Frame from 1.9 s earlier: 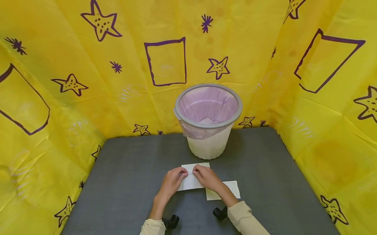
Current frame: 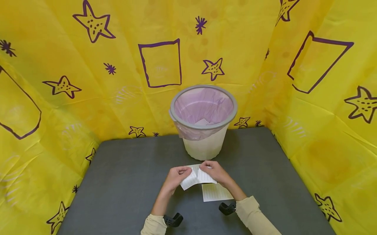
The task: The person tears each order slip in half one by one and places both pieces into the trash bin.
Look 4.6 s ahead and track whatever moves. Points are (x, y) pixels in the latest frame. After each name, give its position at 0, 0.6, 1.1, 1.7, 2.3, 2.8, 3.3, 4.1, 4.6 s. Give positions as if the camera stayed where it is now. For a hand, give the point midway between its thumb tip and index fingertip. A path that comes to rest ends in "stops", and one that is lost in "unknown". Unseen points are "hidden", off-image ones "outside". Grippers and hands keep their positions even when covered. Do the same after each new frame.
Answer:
white lined order slip: (198, 177) (217, 179) (247, 173) (269, 158) (280, 121) (251, 103) (221, 102) hidden hidden
left hand: (189, 172) (185, 178) (159, 174) (137, 156) (131, 119) (164, 100) (202, 102) (195, 91) (181, 92)
right hand: (197, 170) (208, 173) (238, 166) (261, 152) (269, 115) (240, 98) (212, 97) (203, 94) (215, 92)

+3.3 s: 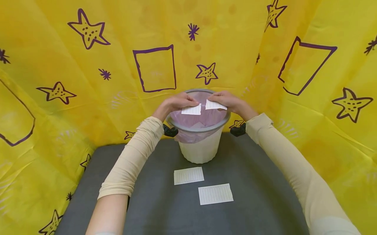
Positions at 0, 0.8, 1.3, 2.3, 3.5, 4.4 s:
left hand: (196, 106) (189, 95) (176, 95) (132, 112) (118, 142) (140, 181)
right hand: (206, 100) (197, 97) (208, 95) (253, 98) (272, 125) (258, 168)

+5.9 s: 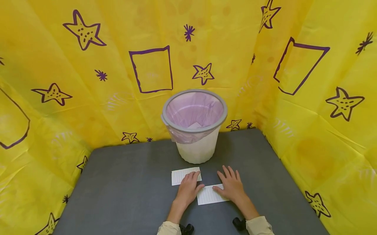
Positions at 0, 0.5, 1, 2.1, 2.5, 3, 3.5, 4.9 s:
white lined order slip: (213, 194) (213, 193) (212, 192) (204, 191) (202, 191) (202, 187) (201, 185) (196, 159)
left hand: (200, 180) (204, 186) (206, 190) (197, 184) (195, 185) (195, 180) (193, 178) (185, 152)
right hand: (214, 181) (214, 189) (214, 190) (201, 184) (198, 185) (198, 180) (197, 180) (195, 154)

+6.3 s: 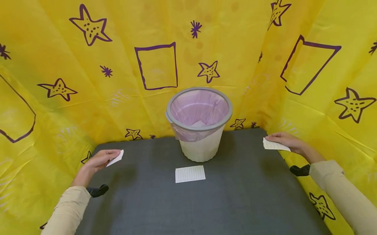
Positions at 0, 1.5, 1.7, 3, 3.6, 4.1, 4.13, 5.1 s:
left hand: (120, 154) (190, 99) (189, 98) (152, 100) (119, 110) unknown
right hand: (266, 141) (202, 101) (200, 99) (246, 92) (267, 101) (270, 114) (270, 115) (270, 143)

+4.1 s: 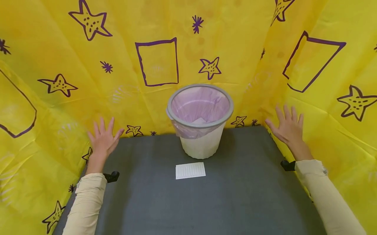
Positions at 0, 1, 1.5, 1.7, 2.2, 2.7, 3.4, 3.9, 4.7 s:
white lined order slip: (190, 170) (190, 170) (190, 170) (190, 170) (190, 170) (190, 170) (192, 169) (193, 169) (201, 167)
right hand: (271, 113) (271, 141) (255, 151) (245, 153) (223, 156) (205, 164) (195, 169) (193, 170) (200, 161)

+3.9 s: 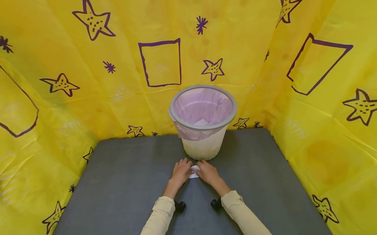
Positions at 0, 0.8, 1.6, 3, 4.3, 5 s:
white lined order slip: (194, 171) (203, 169) (207, 156) (225, 159) (282, 134) (238, 107)
left hand: (191, 171) (197, 162) (201, 148) (182, 156) (115, 141) (164, 102)
right hand: (195, 172) (202, 163) (204, 150) (216, 154) (273, 130) (228, 101)

